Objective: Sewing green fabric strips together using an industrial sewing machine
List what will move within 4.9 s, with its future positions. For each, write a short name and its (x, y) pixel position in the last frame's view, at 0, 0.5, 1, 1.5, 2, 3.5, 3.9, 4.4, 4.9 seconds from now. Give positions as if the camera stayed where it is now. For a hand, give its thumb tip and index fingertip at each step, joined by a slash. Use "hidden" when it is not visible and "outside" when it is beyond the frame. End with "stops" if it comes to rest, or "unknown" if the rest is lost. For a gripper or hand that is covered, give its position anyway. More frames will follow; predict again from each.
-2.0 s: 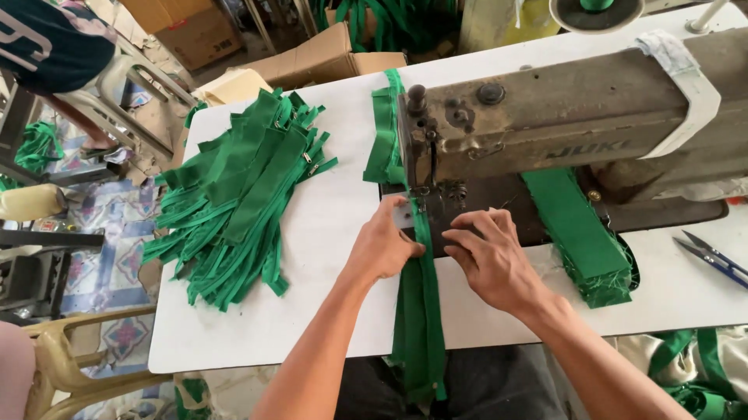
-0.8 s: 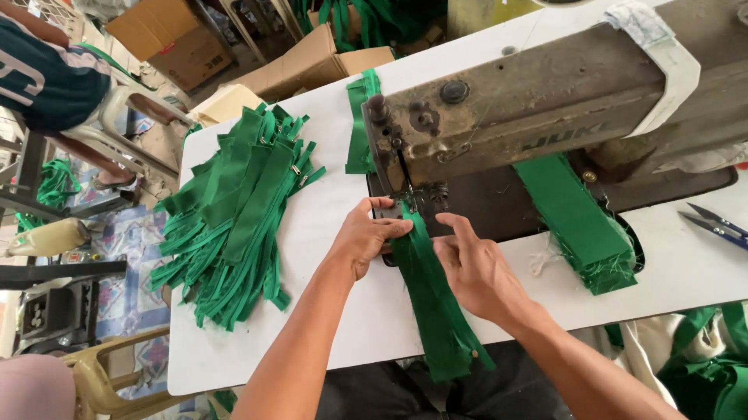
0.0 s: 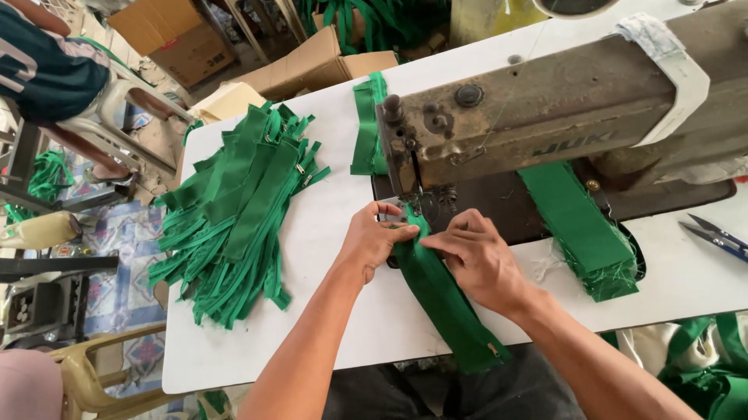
left hand: (417, 230)/(397, 214) (419, 230)/(407, 219) (417, 242)/(409, 231) (407, 238)/(391, 225) (410, 249)/(407, 244) (416, 268)/(416, 239) (416, 270)/(425, 243) stops
right hand: (450, 244)/(423, 242) (435, 260)/(426, 259) (437, 257)/(430, 259) (440, 257)/(434, 255) (442, 258)/(433, 257) (437, 277)/(430, 261) (439, 266)/(429, 255) (438, 265)/(434, 254) (437, 260)/(442, 260)

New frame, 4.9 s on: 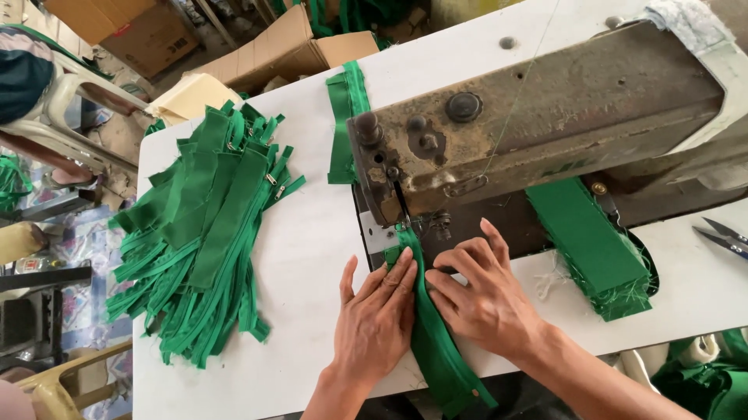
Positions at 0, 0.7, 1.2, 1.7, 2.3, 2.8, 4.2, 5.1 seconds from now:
left hand: (412, 293)/(418, 263) (413, 294)/(417, 262) (413, 294)/(417, 263) (415, 294)/(417, 262) (413, 295)/(416, 263) (412, 296)/(415, 261) (406, 283)/(408, 247) (405, 279)/(406, 245)
right hand: (429, 281)/(434, 281) (434, 288)/(426, 264) (429, 283)/(427, 274) (432, 284)/(432, 273) (433, 287)/(424, 264) (427, 286)/(425, 266) (425, 282)/(416, 249) (428, 276)/(417, 245)

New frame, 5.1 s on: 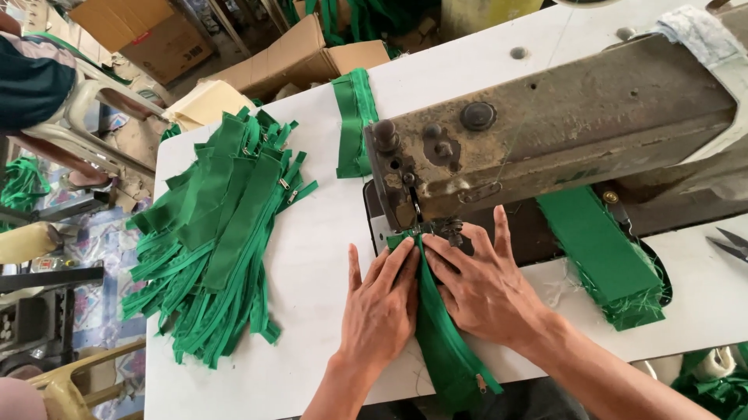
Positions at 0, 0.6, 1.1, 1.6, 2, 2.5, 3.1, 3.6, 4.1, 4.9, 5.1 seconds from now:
green fabric strip with zipper: (437, 322) (435, 320) (432, 320) (432, 321) (430, 317) (420, 299) (424, 310) (421, 316) (417, 296) (420, 294) (414, 273)
left hand: (414, 283)/(416, 249) (410, 279)/(417, 249) (409, 278)/(419, 248) (409, 277)/(418, 248) (408, 274)/(420, 250) (395, 296)/(416, 273) (403, 312)/(420, 270) (402, 314)/(410, 253) (403, 296)/(405, 232) (389, 304)/(415, 259) (386, 285)/(411, 242)
right hand: (437, 281)/(427, 250) (484, 296)/(466, 271) unknown

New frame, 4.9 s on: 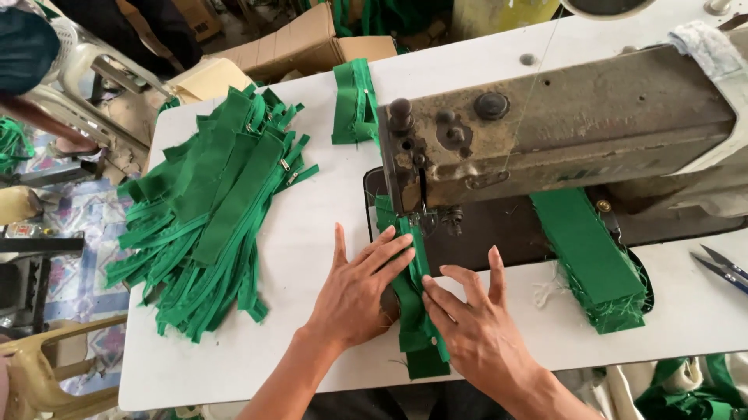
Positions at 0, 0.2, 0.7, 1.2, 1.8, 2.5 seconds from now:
green fabric strip with zipper: (413, 283) (409, 263) (407, 256) (406, 253) (404, 231) (403, 229)
left hand: (381, 291)/(412, 248) (380, 272)/(408, 232) (385, 282)/(412, 252) (387, 282)/(415, 257) (377, 256)/(412, 235) (402, 278)/(417, 265)
right hand: (432, 314)/(426, 297) (439, 289)/(424, 276) (434, 290)/(425, 279) (436, 298)/(428, 285) (429, 267)/(423, 255) (426, 278)/(429, 271)

